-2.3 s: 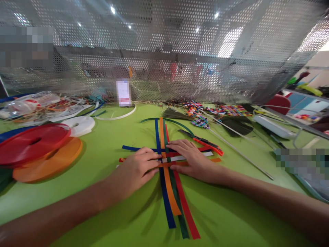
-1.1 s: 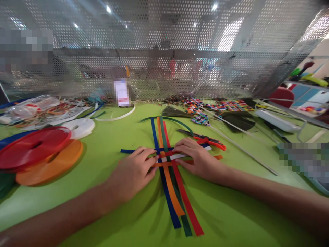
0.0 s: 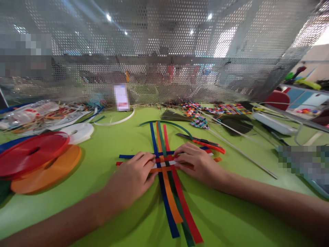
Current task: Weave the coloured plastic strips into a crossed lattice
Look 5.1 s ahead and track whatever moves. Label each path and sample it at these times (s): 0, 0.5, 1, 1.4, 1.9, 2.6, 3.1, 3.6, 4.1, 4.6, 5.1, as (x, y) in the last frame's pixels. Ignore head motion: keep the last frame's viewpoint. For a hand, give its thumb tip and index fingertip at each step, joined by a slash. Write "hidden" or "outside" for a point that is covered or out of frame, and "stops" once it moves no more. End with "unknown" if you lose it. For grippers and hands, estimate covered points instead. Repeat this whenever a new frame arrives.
left hand: (154, 170)/(157, 164) (156, 172)/(156, 166) (157, 173)/(160, 160) (155, 171)/(160, 161) (155, 171)/(160, 161) (160, 176)/(163, 161) (161, 175)/(164, 162) (157, 171)/(161, 164) stops
right hand: (175, 163)/(174, 166) (173, 168)/(167, 157) (172, 169)/(165, 154) (172, 169)/(168, 156) (175, 166)/(173, 158) (174, 171)/(168, 154) (174, 171)/(168, 154) (178, 165)/(174, 159) (179, 164)/(173, 162) (179, 164)/(175, 165) (178, 165)/(173, 165)

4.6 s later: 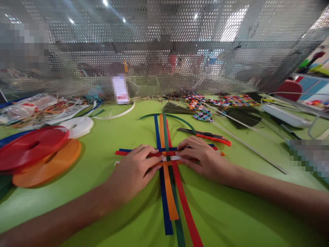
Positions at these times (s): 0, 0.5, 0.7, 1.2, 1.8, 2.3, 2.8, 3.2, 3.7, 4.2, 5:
right hand: (180, 158)/(177, 160) (180, 159)/(174, 160) (181, 160)/(173, 159) (180, 161)/(173, 159) (180, 162)/(172, 157) (180, 163)/(170, 159) (181, 162)/(170, 159) (180, 162)/(170, 160) (180, 162)/(170, 160) (181, 162)/(172, 160) (182, 162)/(174, 161)

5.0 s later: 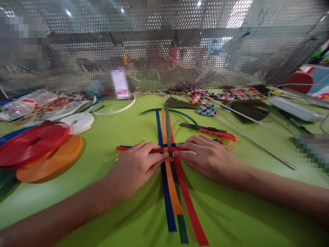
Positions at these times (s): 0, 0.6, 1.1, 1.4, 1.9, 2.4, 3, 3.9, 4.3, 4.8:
orange plastic strip: hidden hidden hidden hidden hidden hidden hidden (231, 103) (246, 96) (236, 97)
left hand: (158, 162)/(168, 157) (159, 160)/(168, 156) (159, 159)/(168, 153) (92, 121)/(107, 116) (129, 127)/(136, 130) (118, 117)/(124, 120) (117, 119)/(122, 122) (119, 121)/(123, 124) stops
right hand: (185, 157)/(176, 156) (184, 158)/(176, 157) (192, 153)/(181, 150) (240, 94)/(228, 95) (222, 112)/(217, 112) (227, 112)/(220, 112) (238, 109)/(232, 107) (235, 107)/(232, 108) (250, 97)/(252, 89) (234, 101)/(228, 87)

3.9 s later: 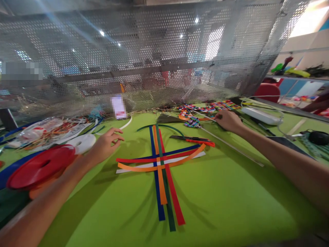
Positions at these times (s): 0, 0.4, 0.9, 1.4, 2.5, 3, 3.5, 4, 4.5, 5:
white plastic strip: (123, 127) (123, 127) (123, 127) (123, 127) (116, 132) (118, 146) (96, 119) (103, 130) (109, 135) (112, 139)
dark green plastic strip: (163, 126) (163, 126) (163, 126) (163, 126) (177, 123) (185, 121) (199, 116) (206, 114) (203, 118) (199, 116)
orange plastic strip: (211, 116) (220, 110) (208, 113) (182, 119) stops
left hand: (120, 140)/(123, 141) (119, 140)/(123, 142) (120, 141)/(124, 143) (114, 137)/(118, 139) (100, 136)/(104, 134) (110, 140)/(111, 141) (96, 126)/(95, 132) (105, 130)/(100, 137) (105, 134)/(100, 140) (106, 139)/(108, 140)
right hand: (216, 119)/(214, 120) (225, 110)/(225, 104) (210, 115)/(203, 106) (202, 124)/(196, 127) (194, 129)/(191, 129) (200, 123)/(198, 123) (207, 118)/(207, 118) (207, 115)/(212, 118) (207, 121)/(204, 121) (205, 122)/(202, 117)

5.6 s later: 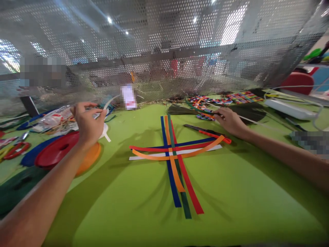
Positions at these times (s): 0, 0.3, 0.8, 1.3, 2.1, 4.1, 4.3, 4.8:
white plastic strip: (105, 109) (108, 109) (115, 109) (120, 132) (112, 119) hidden (231, 189) (210, 194)
dark green plastic strip: (210, 114) (204, 118) (206, 118) (210, 113) (203, 116) stops
left hand: (106, 110)/(105, 114) (112, 111)/(110, 116) (116, 111)/(118, 118) (127, 126)/(126, 127) (123, 103)/(110, 126) (177, 169)/(178, 164) stops
right hand: (214, 116)/(211, 116) (210, 118)/(212, 122) (219, 114)/(216, 115) (220, 115)/(218, 114) (217, 115)/(222, 113) unknown

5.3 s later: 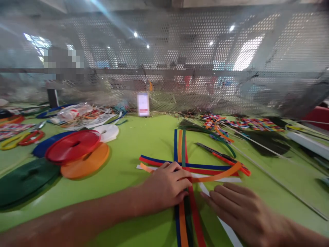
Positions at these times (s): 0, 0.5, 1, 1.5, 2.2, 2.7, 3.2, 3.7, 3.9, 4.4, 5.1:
white plastic strip: (228, 228) (236, 230) (228, 222) (211, 212) (191, 209) (196, 204) (202, 198) (200, 191) (200, 190) (199, 186) (198, 185)
left hand: (187, 192)/(190, 186) (185, 190)/(190, 185) (186, 189)/(191, 185) (187, 189)/(189, 187) (186, 189)/(190, 187) (186, 186)/(190, 186) stops
right hand: (219, 211)/(205, 208) (214, 196)/(205, 197) (211, 193)/(201, 191) (207, 188)/(203, 192) (205, 215)/(193, 211) unknown

